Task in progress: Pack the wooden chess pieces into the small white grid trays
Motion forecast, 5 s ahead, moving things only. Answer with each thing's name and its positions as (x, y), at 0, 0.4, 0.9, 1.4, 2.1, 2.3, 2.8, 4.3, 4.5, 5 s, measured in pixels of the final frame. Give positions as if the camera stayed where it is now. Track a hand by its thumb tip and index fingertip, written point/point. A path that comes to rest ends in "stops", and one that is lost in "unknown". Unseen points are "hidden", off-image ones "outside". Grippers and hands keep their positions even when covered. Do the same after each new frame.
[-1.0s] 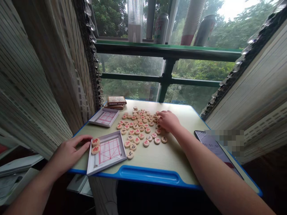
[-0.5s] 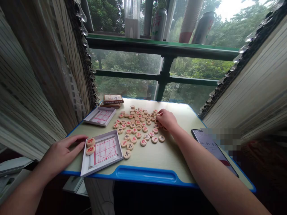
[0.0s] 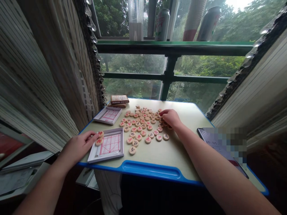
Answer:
white tray with red grid: (107, 145) (121, 137) (130, 132) stops
round wooden chess piece with red character: (99, 142) (111, 135) (121, 130) stops
left hand: (98, 135)/(97, 137) (109, 129)/(106, 133) (127, 110)/(122, 113) (132, 108)/(132, 109) (137, 114)/(135, 115) (136, 114)/(135, 116) (132, 115)/(133, 116) (129, 113)/(131, 113) (127, 113)/(131, 111) (129, 114)/(132, 115)
right hand: (164, 116)/(159, 114) (168, 114)/(165, 111) (168, 112)/(166, 109) (164, 113)/(161, 113) (151, 117)/(150, 117) (152, 113)/(150, 112) (148, 110)/(147, 109) (149, 109)/(148, 109) (150, 107)/(148, 106) (154, 110)/(152, 109)

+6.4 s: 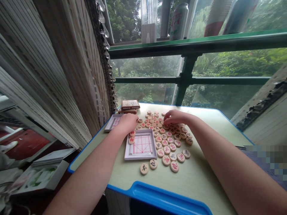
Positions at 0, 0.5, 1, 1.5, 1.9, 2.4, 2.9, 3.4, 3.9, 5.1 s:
left hand: (137, 122)/(137, 122) (137, 121)/(138, 121) (137, 120)/(135, 123) (157, 125)/(156, 130) (156, 126)/(155, 129) (156, 128)/(154, 131) (156, 127)/(154, 130) (155, 126)/(152, 130) (152, 125)/(151, 127) (149, 123)/(146, 121)
right hand: (164, 123)/(164, 122) (163, 123)/(164, 122) (163, 125)/(163, 122) (162, 126)/(161, 123) (159, 128)/(159, 124) (169, 131)/(165, 127) (167, 132)/(166, 125) (163, 122)/(161, 120) (152, 123)/(152, 121) (150, 122)/(150, 121)

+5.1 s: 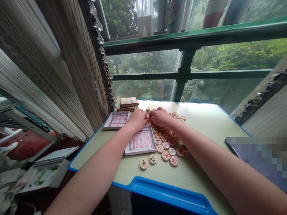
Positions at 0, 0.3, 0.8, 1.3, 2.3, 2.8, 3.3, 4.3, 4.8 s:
left hand: (148, 119)/(145, 118) (148, 119)/(145, 117) (144, 119)/(144, 119) (145, 119)/(144, 121) (144, 120)/(146, 122) (141, 118)/(144, 118) (138, 116)/(141, 117) (134, 126)/(135, 127) (134, 112)/(136, 113)
right hand: (149, 118)/(149, 118) (150, 120)/(147, 117) (150, 118)/(151, 116) (155, 116)/(151, 117) (149, 109)/(147, 108) (154, 119)/(149, 118) (145, 121)/(145, 119) (140, 127)/(143, 126) (132, 134)/(132, 134)

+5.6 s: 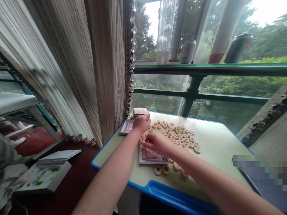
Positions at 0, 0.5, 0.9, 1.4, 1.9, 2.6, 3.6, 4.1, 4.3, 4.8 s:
left hand: (149, 118)/(150, 117) (149, 117)/(151, 117) (149, 118)/(150, 117) (149, 117)/(151, 117) (150, 118)/(152, 117) (150, 118)/(151, 118) (149, 119)/(150, 118) (156, 121)/(157, 121) (156, 122)/(156, 122) (153, 123)/(153, 123)
right hand: (146, 143)/(147, 145) (143, 147)/(142, 144) (145, 151)/(141, 149) (144, 146)/(144, 144) (145, 145)/(144, 142) (145, 146)/(143, 142) (151, 137)/(152, 140) (178, 136)/(177, 138) (178, 139)/(178, 142) (181, 147)/(178, 147)

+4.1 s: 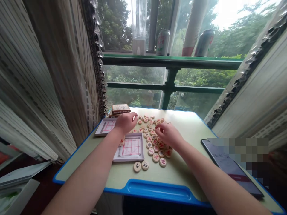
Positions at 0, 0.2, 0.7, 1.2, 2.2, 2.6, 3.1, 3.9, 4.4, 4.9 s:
left hand: (136, 115)/(137, 116) (136, 116)/(136, 116) (133, 117)/(133, 118) (133, 117)/(134, 117) (137, 123)/(136, 125) (137, 127)/(136, 130) (137, 127)/(136, 130) (139, 126)/(136, 129) (138, 134)/(137, 135) (136, 123)/(136, 125)
right hand: (157, 128)/(157, 130) (158, 131)/(159, 133) (161, 138)/(158, 139) (166, 143)/(163, 141) (161, 142)/(159, 138) (161, 140)/(159, 137) (168, 132)/(165, 131) (169, 131)/(167, 133) (158, 127)/(155, 123) (156, 126)/(155, 126)

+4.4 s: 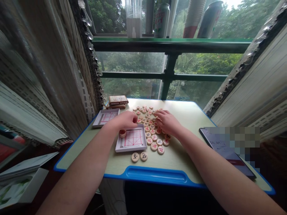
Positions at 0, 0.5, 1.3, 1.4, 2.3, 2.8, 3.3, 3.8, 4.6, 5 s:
white tray with red grid: (132, 139) (132, 139) (132, 139) (132, 139) (132, 139) (132, 139) (132, 139) (132, 139) (129, 140) (128, 147)
round wooden chess piece with red character: hidden hidden hidden (149, 123) (129, 139) (128, 143) (124, 144) (122, 143) (119, 143) (120, 148)
left hand: (135, 125)/(134, 126) (133, 114)/(133, 116) (132, 111)/(131, 113) (133, 112)/(132, 114) (133, 118)/(130, 122) (134, 119)/(131, 122) (134, 118)/(131, 121) (135, 117)/(131, 121) (140, 121)/(130, 124) (138, 123)/(129, 126)
right hand: (156, 118)/(152, 114) (154, 117)/(152, 117) (153, 119)/(151, 114) (151, 121)/(149, 120) (130, 143)/(129, 144) (133, 143)/(134, 146) (125, 144)/(129, 143) (125, 145)/(124, 147) (118, 160)/(116, 148) (124, 140)/(123, 140)

